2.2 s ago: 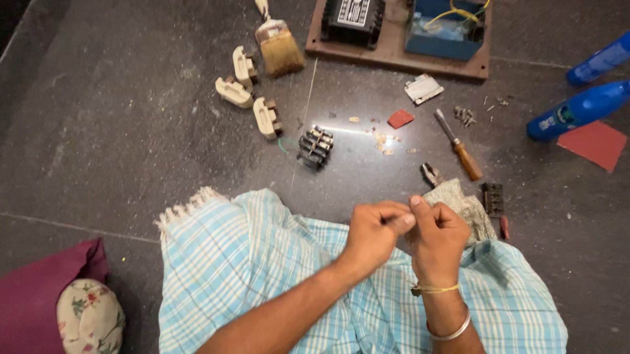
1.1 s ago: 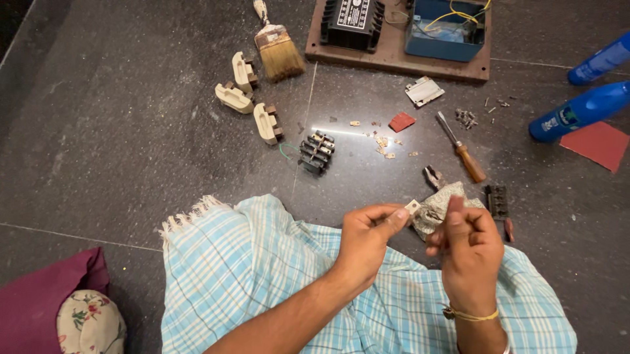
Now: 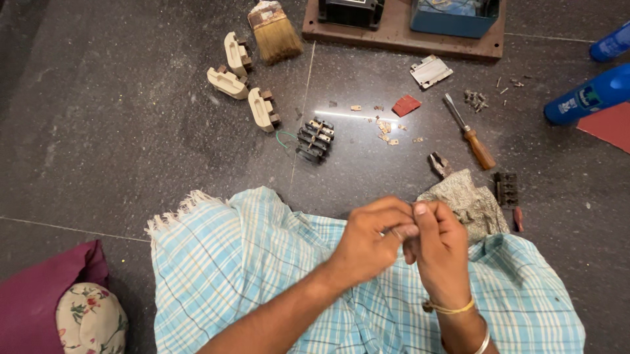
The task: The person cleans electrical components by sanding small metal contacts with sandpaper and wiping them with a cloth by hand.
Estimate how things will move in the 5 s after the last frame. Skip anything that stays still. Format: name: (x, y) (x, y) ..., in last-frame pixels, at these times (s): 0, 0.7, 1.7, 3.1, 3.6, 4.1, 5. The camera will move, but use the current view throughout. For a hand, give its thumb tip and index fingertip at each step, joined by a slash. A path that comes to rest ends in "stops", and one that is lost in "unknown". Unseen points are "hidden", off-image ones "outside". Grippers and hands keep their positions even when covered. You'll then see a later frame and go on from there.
small metal contact: (409, 205) (412, 202) (407, 230) (402, 214) (406, 221) (410, 208) (411, 211)
left hand: (411, 229)/(414, 232) (407, 216)/(409, 219) (406, 224)/(399, 231) (402, 200)/(401, 208) (409, 207)/(407, 218) (406, 212)/(409, 205) (409, 218)/(413, 213)
right hand: (422, 208)/(412, 217) (427, 197)/(416, 212) (404, 237)/(411, 239) (409, 221)/(403, 219) (420, 219)/(415, 212) (432, 209)/(423, 208) (423, 201)/(430, 203)

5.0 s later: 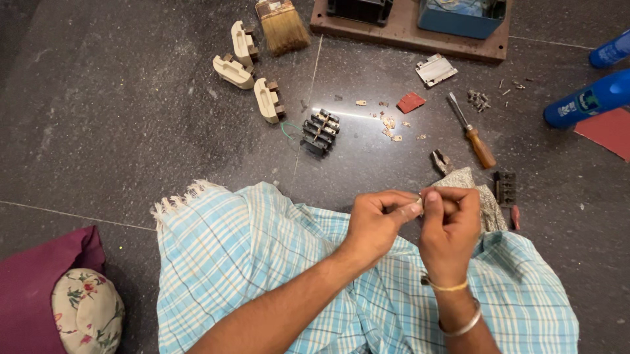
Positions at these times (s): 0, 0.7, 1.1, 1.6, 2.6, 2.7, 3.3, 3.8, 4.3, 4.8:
small metal contact: (419, 203) hidden hidden (408, 190) hidden hidden (417, 186) (414, 190) (420, 192) hidden
small folded red sandpaper piece: hidden hidden hidden (441, 191) (417, 193) (421, 192) (412, 210) hidden hidden hidden
left hand: (418, 209)/(422, 204) (416, 200)/(425, 197) (412, 196)/(418, 194) (401, 189)/(405, 190) (409, 194)/(415, 195) (412, 198)/(418, 201) (407, 190)/(417, 192) (406, 191)/(412, 190) (412, 194)/(419, 193) (420, 208)/(429, 204)
right hand: (433, 192)/(439, 194) (428, 197)/(431, 203) (432, 187)/(434, 192) (446, 198)/(448, 190) (420, 200)/(426, 205) (425, 194)/(432, 201) (422, 206)/(428, 209) (433, 193)/(427, 199) (432, 195)/(434, 207) (446, 187)/(435, 205)

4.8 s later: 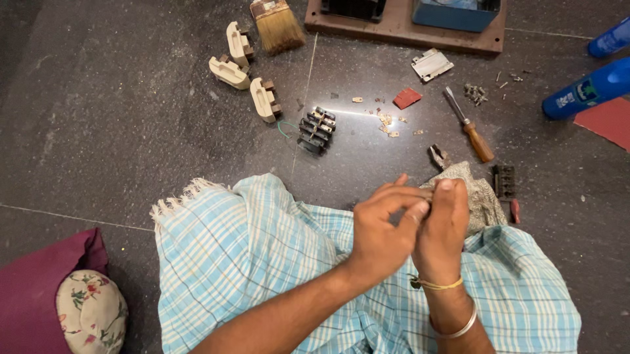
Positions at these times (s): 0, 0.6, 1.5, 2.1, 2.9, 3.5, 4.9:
small folded red sandpaper piece: hidden hidden hidden hidden (438, 209) (440, 192) (442, 190)
left hand: (420, 205)/(429, 200) (421, 201)/(426, 197) (417, 196)/(425, 195) (421, 203)/(425, 199) (416, 196)/(420, 199) (422, 199)/(425, 201) (411, 195)/(416, 200)
right hand: (446, 183)/(435, 201) (440, 190)/(432, 208) (436, 194)/(425, 207) (445, 184)/(430, 201) (449, 197)/(437, 216) (443, 192)/(429, 200) (441, 204)/(458, 189)

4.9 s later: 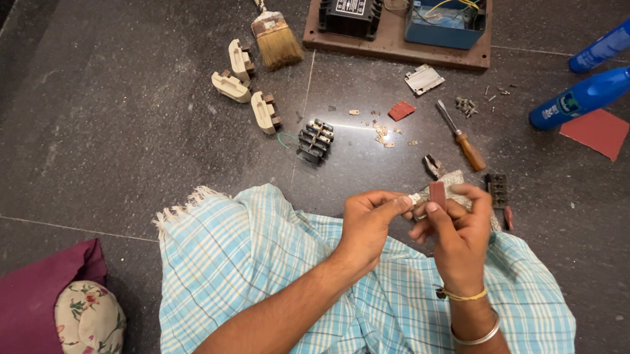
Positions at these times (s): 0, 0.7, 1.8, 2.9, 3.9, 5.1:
small metal contact: (413, 199) (410, 197) (423, 204) (425, 205) (425, 218) (427, 230)
small folded red sandpaper piece: (437, 196) (423, 200) (429, 215) (430, 217) (435, 214) (431, 222)
left hand: (407, 200)/(412, 205) (406, 199)/(411, 202) (415, 208)/(422, 211) (416, 208)/(422, 211) (419, 216)/(418, 218) (423, 228)/(418, 231)
right hand: (436, 208)/(452, 194) (431, 201)/(424, 198) (442, 200)/(440, 205) (444, 203)/(443, 207) (443, 215)/(438, 212) (440, 221)/(434, 218)

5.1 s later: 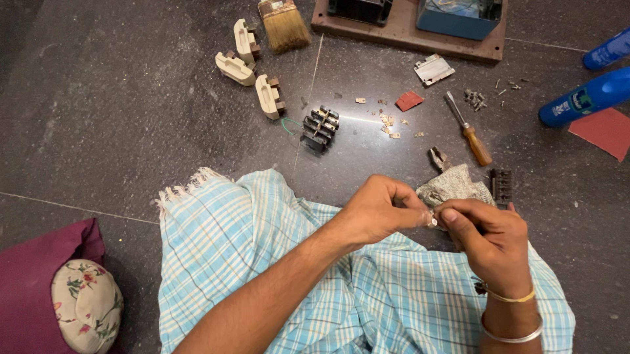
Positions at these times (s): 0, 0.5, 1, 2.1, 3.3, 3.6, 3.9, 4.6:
small metal contact: (432, 220) (436, 227) (436, 228) (430, 225) (436, 210) (438, 207) (435, 195) (433, 202)
small folded red sandpaper piece: (437, 212) (437, 216) (436, 217) (438, 218) (445, 205) (473, 201) (441, 210) hidden
left hand: (428, 218)/(423, 221) (434, 227)/(424, 230) (430, 225)/(423, 229) (429, 214)/(427, 221) (428, 203)/(432, 207) (428, 202)/(433, 204) (424, 197)/(429, 198) (425, 200)/(434, 215)
right hand: (446, 212)/(439, 209) (447, 216)/(439, 215) (444, 219)/(439, 213) (442, 224)/(443, 218) (453, 203)/(453, 205) (488, 186)/(479, 188) (452, 199)/(450, 193) (438, 195)/(438, 187)

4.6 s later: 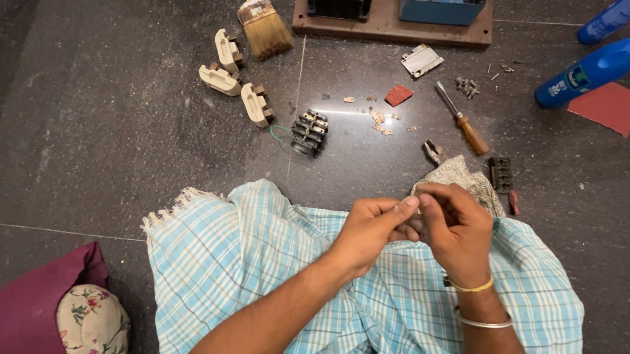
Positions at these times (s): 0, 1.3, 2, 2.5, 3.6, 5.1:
small metal contact: (418, 205) (414, 203) (412, 203) (411, 197) (406, 183) (403, 190)
small folded red sandpaper piece: hidden (427, 193) (420, 202) (420, 193) (407, 200) (410, 189)
left hand: (410, 203)/(422, 217) (407, 201)/(409, 199) (407, 201)/(410, 201) (406, 201)/(408, 197) (396, 188)/(400, 182) (398, 192)/(404, 195)
right hand: (423, 198)/(422, 188) (431, 201)/(433, 191) (426, 202)/(429, 199) (423, 197)/(431, 195) (408, 209)/(419, 206) (411, 191)/(420, 194)

